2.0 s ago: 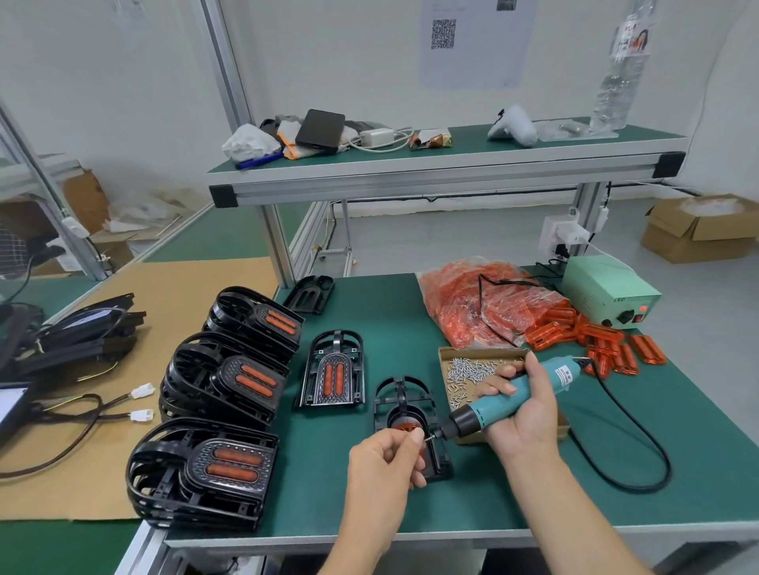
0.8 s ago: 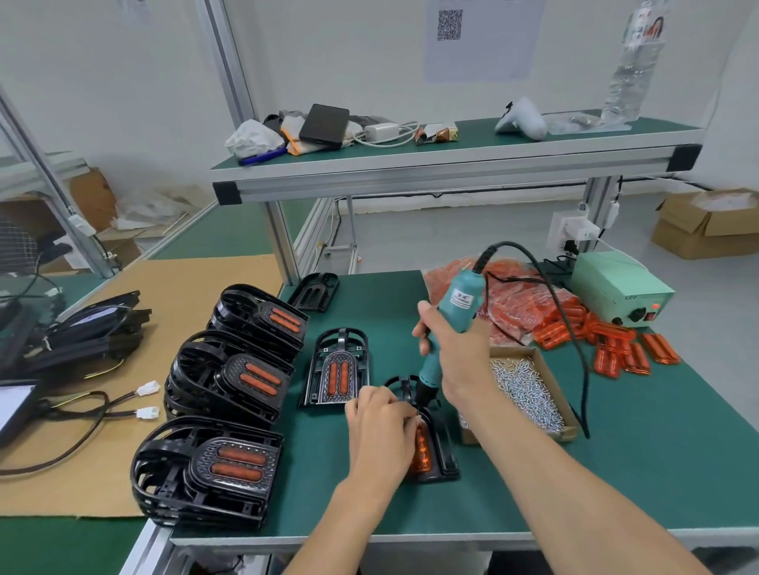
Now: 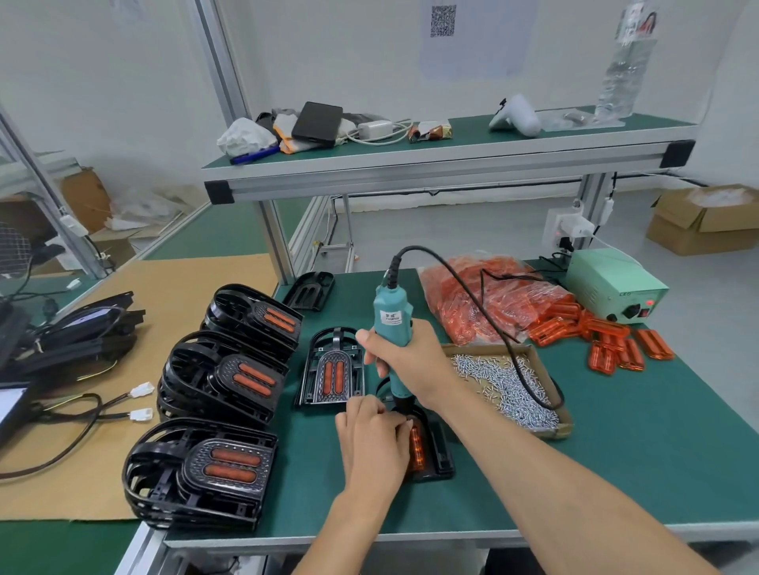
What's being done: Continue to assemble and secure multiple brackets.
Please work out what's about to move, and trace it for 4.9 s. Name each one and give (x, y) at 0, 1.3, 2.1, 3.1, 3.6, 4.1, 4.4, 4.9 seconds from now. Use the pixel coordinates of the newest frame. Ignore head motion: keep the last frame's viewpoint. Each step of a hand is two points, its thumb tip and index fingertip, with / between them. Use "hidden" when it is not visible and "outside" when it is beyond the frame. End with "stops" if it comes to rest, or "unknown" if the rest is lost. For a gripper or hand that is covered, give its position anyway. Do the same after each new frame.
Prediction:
teal electric screwdriver: (396, 341) (400, 343) (522, 367) (546, 395) (507, 368) (503, 365) (503, 367) (489, 349)
left hand: (409, 426)/(405, 427) (427, 483)/(422, 461) (436, 431)/(439, 432) (467, 391)/(472, 398) (401, 424)/(413, 442) (402, 422)/(414, 443) (404, 422)/(415, 444) (403, 424)/(414, 434)
right hand: (360, 332)/(371, 355) (364, 339)/(377, 364) (533, 324)/(529, 336) (564, 352)/(556, 366) (520, 320)/(514, 336) (509, 318)/(506, 334) (506, 320)/(505, 337) (477, 305)/(476, 321)

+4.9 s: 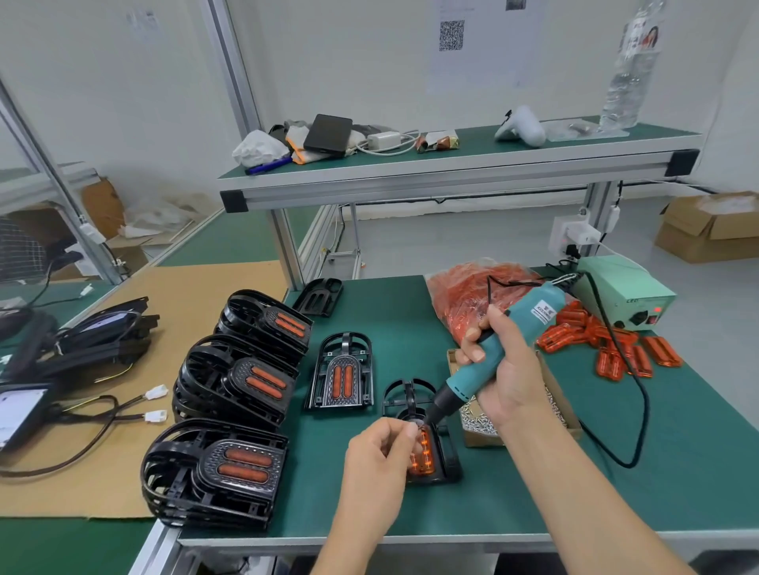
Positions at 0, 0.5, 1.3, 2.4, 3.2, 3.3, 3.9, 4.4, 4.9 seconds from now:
teal electric screwdriver: (496, 353) (440, 363) (413, 384) (421, 389) (494, 369) (501, 384) (502, 401) (500, 391) (500, 391)
black bracket with orange reflectors: (421, 432) (419, 434) (419, 437) (421, 437) (421, 434) (421, 434) (419, 433) (401, 412) (350, 379)
left hand: (412, 427)/(422, 437) (427, 460)/(422, 456) (425, 478)/(421, 467) (426, 486)/(420, 471) (421, 481)/(426, 467) (420, 478)/(423, 467) (471, 476)/(432, 455) (393, 419)/(397, 417) (331, 394)/(356, 378)
right hand: (484, 310)/(484, 326) (406, 341)/(414, 360) (374, 371)/(385, 395) (376, 382)/(392, 402) (477, 331)/(481, 338) (483, 357)/(482, 354) (481, 382)/(508, 383) (414, 384)/(425, 376) (347, 376)/(374, 381)

